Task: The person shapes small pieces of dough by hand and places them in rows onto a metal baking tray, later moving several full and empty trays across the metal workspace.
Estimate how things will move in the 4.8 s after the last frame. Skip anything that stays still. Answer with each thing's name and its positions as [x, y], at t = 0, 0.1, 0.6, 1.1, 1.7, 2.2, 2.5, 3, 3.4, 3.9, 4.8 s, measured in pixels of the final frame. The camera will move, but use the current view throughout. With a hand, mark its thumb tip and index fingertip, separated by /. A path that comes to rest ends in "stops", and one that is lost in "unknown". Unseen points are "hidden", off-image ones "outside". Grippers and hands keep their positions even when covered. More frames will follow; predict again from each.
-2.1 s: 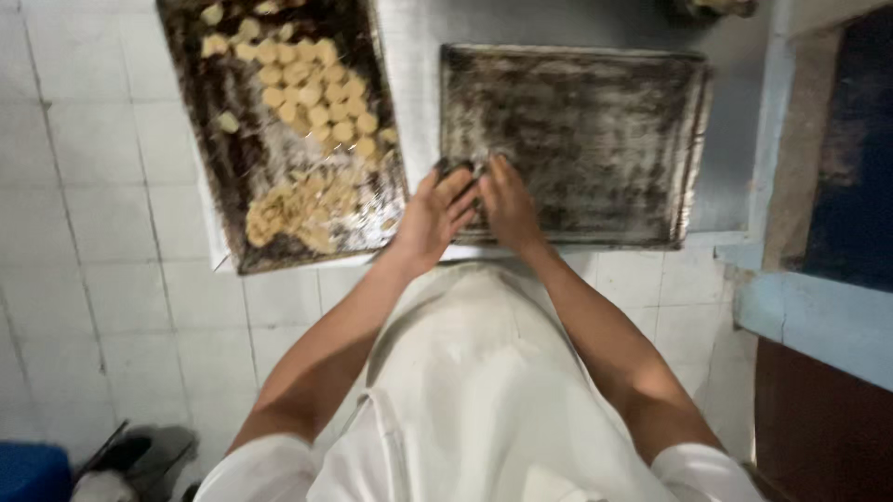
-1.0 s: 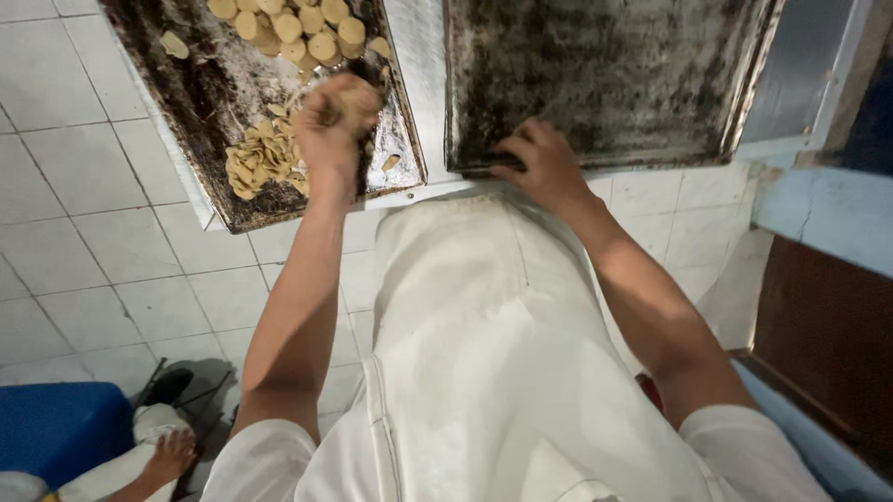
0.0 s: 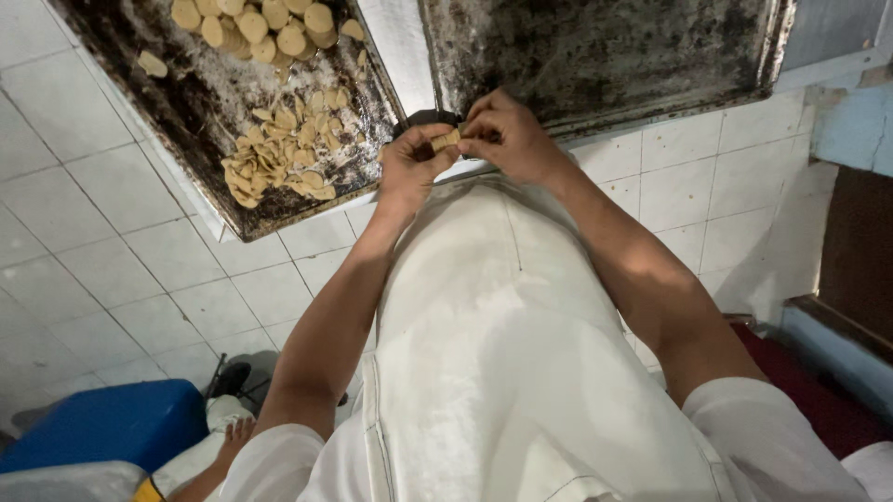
stack of round dough slices: [445, 139] [450, 140] [458, 137] [442, 130] [429, 130] [410, 125] [431, 129] [465, 135] [459, 133] [477, 131] [489, 125]
left hand: [455, 150]/[449, 127] [459, 151]/[454, 125] [467, 148]/[465, 128] [443, 139]/[445, 119] [444, 143]/[442, 121] [417, 142]/[418, 122] [285, 117]/[290, 93] [467, 143]/[465, 125] [459, 133]/[459, 121] [473, 140]/[472, 123] [487, 132]/[488, 116]
right hand: [466, 147]/[474, 141] [473, 145]/[479, 142] [473, 144]/[480, 140] [502, 125]/[511, 125] [464, 138]/[472, 111] [491, 124]/[503, 123] [498, 125]/[507, 120] [480, 137]/[487, 133] [501, 124]/[511, 123] [490, 136]/[501, 128] [511, 122]/[518, 121]

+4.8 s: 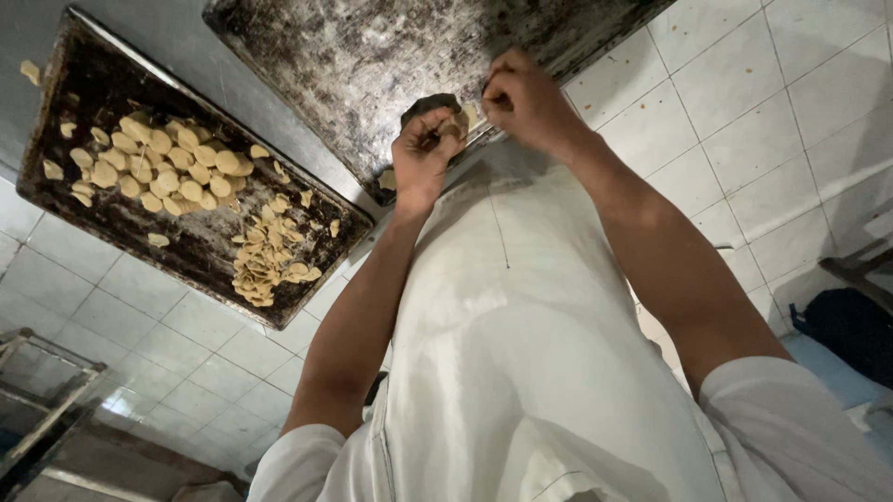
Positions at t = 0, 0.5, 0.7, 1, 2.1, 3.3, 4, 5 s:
stack of round dough slices: [455, 124] [453, 116] [463, 110] [469, 104] [495, 72] [545, 14] hidden hidden
left hand: [455, 132]/[451, 116] [458, 127]/[452, 107] [467, 118]/[463, 100] [474, 114]/[471, 91] [493, 84]/[487, 83] [534, 42]/[535, 32] [300, 135]/[281, 121] [389, 184]/[373, 163]
right hand: [473, 113]/[482, 107] [480, 108]/[497, 99] [478, 105]/[487, 99] [487, 100]/[501, 93] [518, 67]/[538, 53] [575, 32]/[589, 24] [592, 17]/[599, 14] [385, 177]/[389, 170]

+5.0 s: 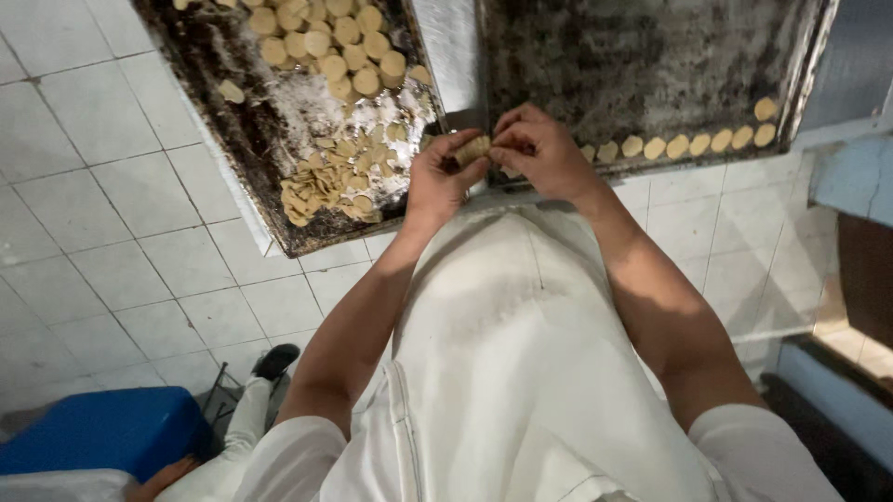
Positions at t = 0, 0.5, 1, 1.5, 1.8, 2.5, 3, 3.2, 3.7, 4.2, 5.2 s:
stack of round dough slices: [472, 149] [486, 145] [514, 147] [493, 148] [514, 145] [521, 145] [526, 145] [530, 145] [548, 149] [535, 143] [541, 136]
left hand: [486, 163]/[479, 136] [495, 157]/[491, 134] [520, 159]/[519, 134] [508, 156]/[507, 138] [516, 155]/[517, 152] [521, 158]/[526, 148] [532, 158]/[534, 134] [534, 157]/[536, 136] [545, 147]/[546, 143] [526, 144]/[528, 143] [543, 150]/[546, 125]
right hand: [493, 154]/[496, 150] [514, 155]/[521, 150] [535, 153]/[542, 150] [541, 153]/[545, 148] [535, 150]/[542, 152] [582, 132]/[590, 137] [549, 156]/[555, 150] [551, 155]/[554, 155] [561, 149]/[567, 151] [552, 144]/[563, 143] [584, 136]/[600, 132]

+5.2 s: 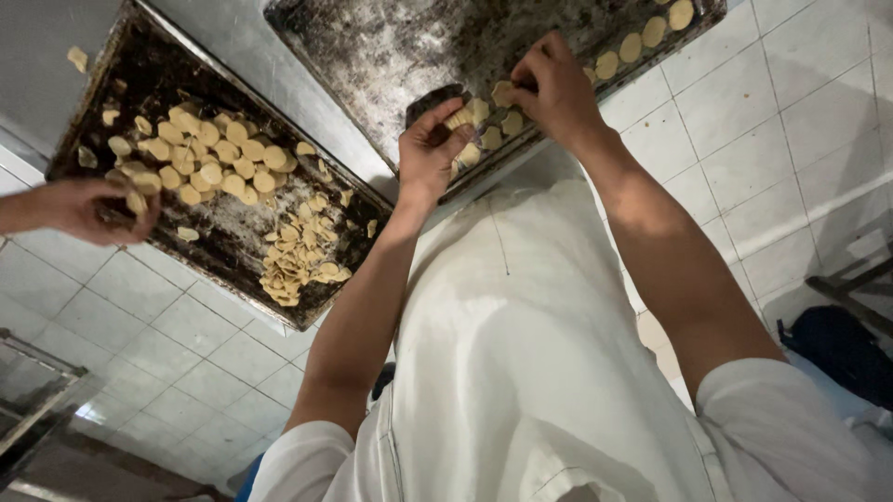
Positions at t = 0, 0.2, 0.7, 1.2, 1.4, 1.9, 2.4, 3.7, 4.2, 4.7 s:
stack of round dough slices: [462, 117] [471, 112] [477, 108] [496, 98] [507, 97] [523, 84] [554, 69] [428, 124] [437, 122] [447, 119]
left hand: [468, 129]/[463, 104] [478, 124]/[475, 101] [487, 118]/[483, 94] [497, 111]/[496, 87] [503, 110]/[504, 83] [524, 95]/[525, 69] [557, 79]/[562, 56] [430, 136]/[423, 138] [443, 135]/[440, 136] [450, 123]/[453, 119]
right hand: [509, 93]/[524, 80] [491, 105]/[499, 98] [511, 106]/[523, 95] [521, 93]/[537, 83] [515, 95]/[525, 86] [547, 74]/[562, 66] [588, 54]/[606, 56] [444, 114]/[455, 107] [452, 118]/[460, 111] [467, 110]/[483, 102]

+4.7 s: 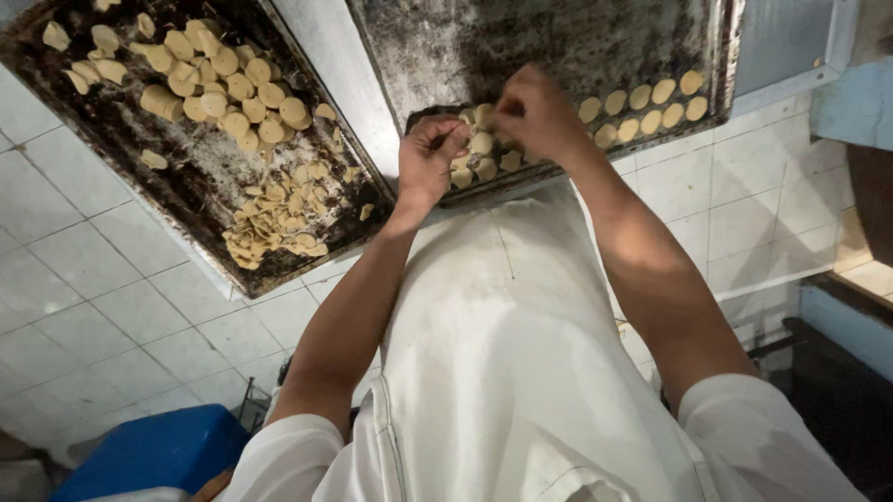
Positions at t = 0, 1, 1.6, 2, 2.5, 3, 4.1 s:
stack of round dough slices: hidden hidden [403, 96] [435, 106] [458, 117] [475, 111] [524, 90]
left hand: [464, 130]/[467, 128] [284, 98]/[298, 87] [415, 101]/[405, 74] [451, 118]/[444, 88] [469, 128]/[465, 102] [482, 120]/[479, 98] [526, 103]/[529, 73]
right hand: [483, 123]/[499, 119] [554, 88]/[564, 85] [551, 77]/[557, 72] [482, 107]/[492, 102] [494, 110]/[501, 111] [517, 107]/[531, 110] [546, 93]/[556, 88]

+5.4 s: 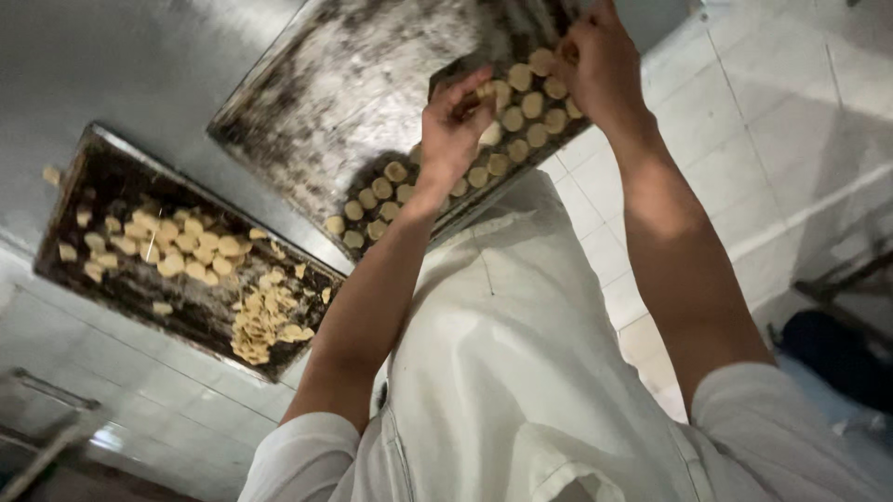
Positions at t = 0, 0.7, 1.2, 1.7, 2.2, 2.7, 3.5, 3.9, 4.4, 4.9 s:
stack of round dough slices: [484, 95] [414, 141] [416, 149] [431, 141] [429, 141] [337, 183] [355, 162] hidden hidden hidden
left hand: [487, 104]/[486, 74] [419, 151]/[407, 146] [420, 155]/[410, 159] [434, 150]/[427, 154] [436, 146]/[432, 150] [346, 192]/[345, 189] [356, 168]/[360, 165] [352, 181]/[349, 168] [265, 243]/[256, 234] [221, 229]/[175, 224]
right hand: [537, 61]/[554, 57] [439, 130]/[444, 120] [456, 124]/[473, 114] [447, 132]/[455, 123] [458, 121]/[470, 114] [377, 145]/[388, 141] [362, 170]/[373, 160] [376, 149]/[386, 144] [358, 159]/[376, 143] [366, 159]/[354, 133]

